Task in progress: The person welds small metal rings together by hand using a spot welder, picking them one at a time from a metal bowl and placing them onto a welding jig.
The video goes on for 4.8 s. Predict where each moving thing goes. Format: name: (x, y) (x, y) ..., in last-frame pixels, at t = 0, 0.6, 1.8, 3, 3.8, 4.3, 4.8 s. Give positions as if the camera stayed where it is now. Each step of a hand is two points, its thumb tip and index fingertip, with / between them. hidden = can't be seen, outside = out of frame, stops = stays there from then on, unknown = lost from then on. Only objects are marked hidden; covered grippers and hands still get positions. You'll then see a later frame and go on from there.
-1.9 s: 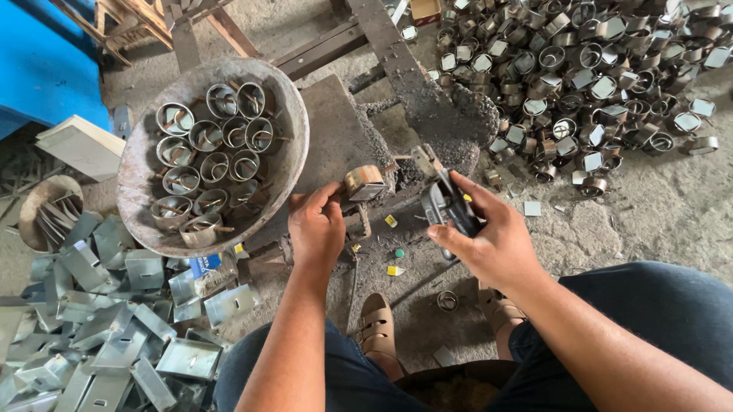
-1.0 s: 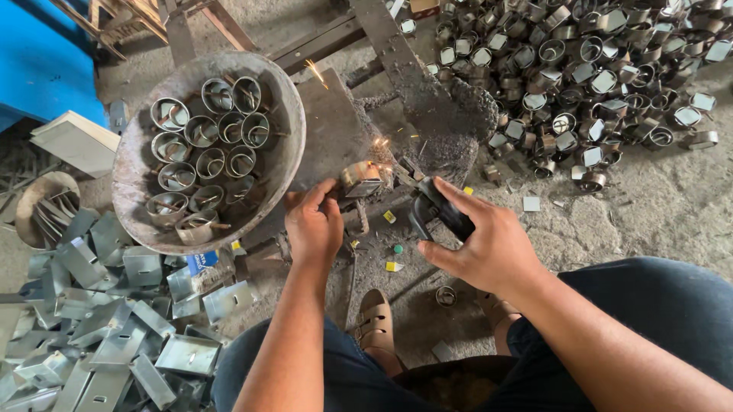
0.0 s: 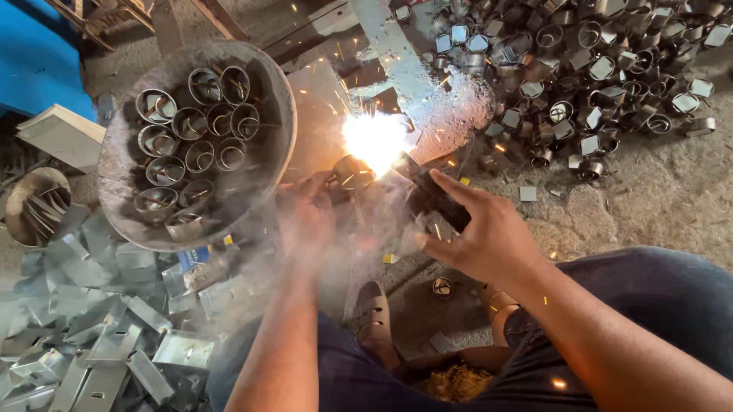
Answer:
black welding electrode holder: (435, 197) (438, 196) (435, 192) (576, 144) (588, 146) (553, 146) (518, 142)
metal ring with pin: (350, 174) (352, 170) (350, 170) (336, 225) hidden hidden hidden
metal ring with pin: (235, 85) (235, 85) (235, 85) (235, 85) (235, 85) (213, 90) (192, 95)
left hand: (320, 195)/(326, 178) (319, 191)/(322, 173) (327, 189)/(328, 177) (315, 204)/(311, 198) (265, 118)/(251, 102) (218, 113)/(222, 103) (169, 153)/(165, 132)
right hand: (423, 242)/(435, 164) (419, 241)/(435, 170) (426, 234)/(447, 173) (598, 102)/(586, 119) (607, 116)/(586, 130) (563, 118)/(554, 121) (526, 119)/(546, 114)

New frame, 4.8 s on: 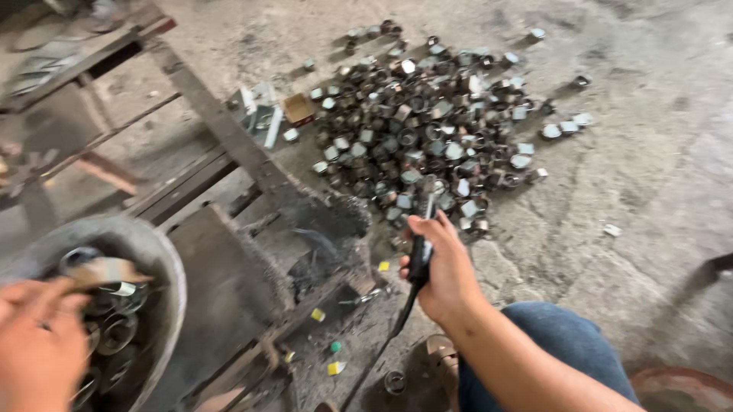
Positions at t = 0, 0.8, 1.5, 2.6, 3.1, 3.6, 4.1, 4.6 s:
black welding electrode holder: (421, 238) (362, 296) (349, 303) (346, 302) (352, 297) (349, 303) (345, 306) (350, 280)
metal ring with pin: (105, 275) (267, 299) (263, 295) (267, 301) (268, 293) (263, 298) (260, 298) (271, 301)
left hand: (82, 335)/(77, 315) (252, 319)/(249, 311) (247, 314)/(245, 301) (246, 313)/(247, 302) (249, 314)/(248, 300) (248, 315)/(247, 301) (248, 314)/(246, 301) (249, 314)/(238, 303)
right hand: (419, 223)/(437, 209) (354, 339)/(362, 270) (344, 348)/(350, 280) (344, 342)/(342, 282) (344, 340)/(353, 276) (341, 347)/(351, 283) (339, 349)/(347, 284) (351, 313)/(359, 266)

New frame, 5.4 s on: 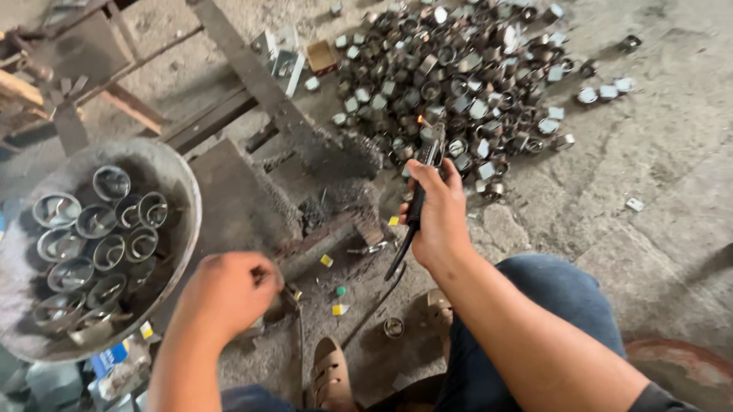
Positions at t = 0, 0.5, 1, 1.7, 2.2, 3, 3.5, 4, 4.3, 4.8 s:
black welding electrode holder: (421, 183) (447, 177) (431, 175) (425, 174) (408, 186) (340, 233) (342, 238) stops
metal ring with pin: (389, 136) (496, 40) hidden hidden hidden hidden hidden hidden hidden hidden
metal ring with pin: (131, 212) (131, 212) (131, 212) (139, 231) (144, 244) (266, 234) stops
left hand: (272, 265)/(272, 262) (290, 235)/(269, 208) (152, 315)/(138, 301) (173, 238)/(159, 230) (141, 256)/(122, 251) (264, 251)/(255, 253) (251, 256)/(248, 246) stops
right hand: (416, 165)/(441, 157) (444, 156)/(464, 152) (434, 154)/(432, 160) (431, 152)/(419, 164) (415, 164)/(406, 175) (337, 261)/(351, 207) (333, 277)/(348, 219) (334, 281)/(346, 223) (331, 280)/(343, 225) (333, 271)/(346, 227)

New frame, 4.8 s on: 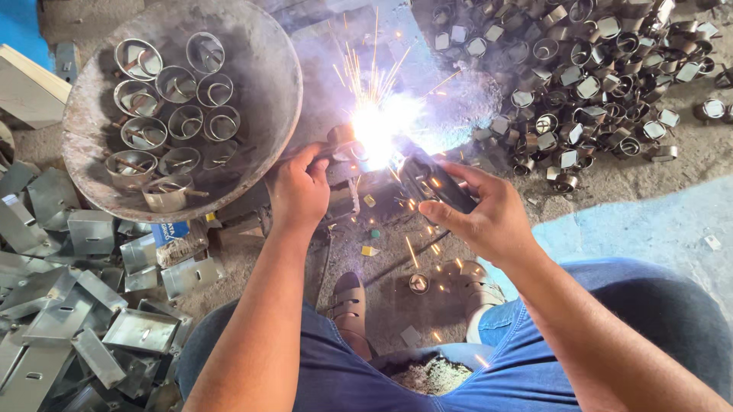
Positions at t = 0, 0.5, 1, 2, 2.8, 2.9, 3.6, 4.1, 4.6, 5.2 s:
black welding electrode holder: (435, 181) (444, 182) (434, 177) (483, 141) (563, 138) (555, 129) (549, 121) (546, 124) (508, 155) (442, 182)
metal ring with pin: (167, 192) (167, 192) (167, 192) (167, 192) (167, 192) (167, 192) (167, 192) (164, 192) (342, 163) (358, 146)
left hand: (324, 161)/(325, 146) (323, 161)/(322, 148) (321, 160)/(321, 147) (321, 159)/(319, 153) (356, 116)/(351, 88) (304, 109)/(295, 84) (163, 197)/(139, 188) (148, 186)/(141, 187) (322, 172)/(309, 161) (327, 162)/(327, 152)
right hand: (424, 210)/(443, 169) (425, 208)/(449, 159) (417, 214)/(442, 164) (471, 163)/(500, 119) (565, 114)/(552, 119) (566, 113)/(551, 115) (565, 114)/(540, 124) (575, 97)/(550, 106) (528, 137)/(512, 146) (428, 214)/(449, 167)

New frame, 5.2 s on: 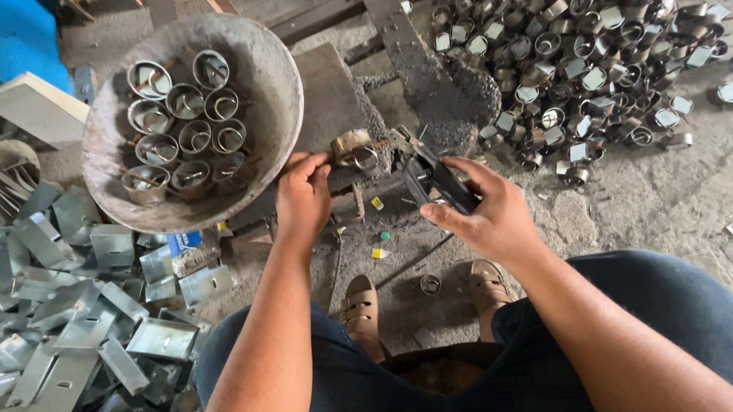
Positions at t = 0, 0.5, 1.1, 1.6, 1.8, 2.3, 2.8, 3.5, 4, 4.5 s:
black welding electrode holder: (438, 181) (431, 188) (430, 181) (426, 184) (425, 184) (432, 183) (426, 186) (428, 186) (481, 151) (551, 146)
metal ring with pin: (354, 150) (352, 151) (350, 148) (349, 145) (350, 146) (349, 148) (349, 149) (351, 148) (351, 149) (355, 215)
left hand: (325, 168)/(324, 158) (325, 170)/(324, 160) (324, 168)/(324, 158) (323, 165)/(315, 153) (324, 164)/(320, 155) (322, 169)/(321, 158) (323, 170)/(324, 158) (323, 168)/(322, 156) (326, 168)/(323, 163) (339, 197)/(330, 198)
right hand: (424, 214)/(446, 166) (412, 225)/(438, 169) (411, 224)/(438, 169) (411, 225)/(436, 165) (410, 226)/(433, 165) (408, 222)/(436, 160) (406, 223)/(433, 165) (406, 224)/(432, 167) (491, 147)/(481, 139) (570, 119)/(551, 135)

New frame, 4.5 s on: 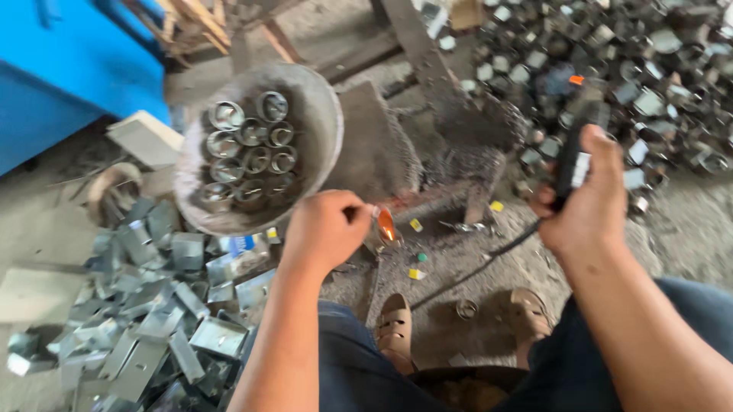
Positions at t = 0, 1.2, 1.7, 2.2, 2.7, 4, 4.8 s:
black welding electrode holder: (576, 158) (600, 151) (558, 163) (469, 170) (451, 185) (442, 192) (440, 190)
metal ring with pin: (216, 196) (220, 219) (234, 192) (376, 163) stops
left hand: (370, 209)/(362, 209) (214, 204)/(212, 210) (227, 204)/(217, 187) (366, 178)/(357, 165) (352, 181)/(354, 167) (351, 180)/(357, 166) (349, 179)/(349, 168)
right hand: (594, 132)/(576, 148) (606, 141)/(589, 152) (574, 137)/(557, 151) (465, 188)/(484, 153) (442, 213)/(467, 171) (426, 226)/(449, 174) (430, 219)/(447, 175)

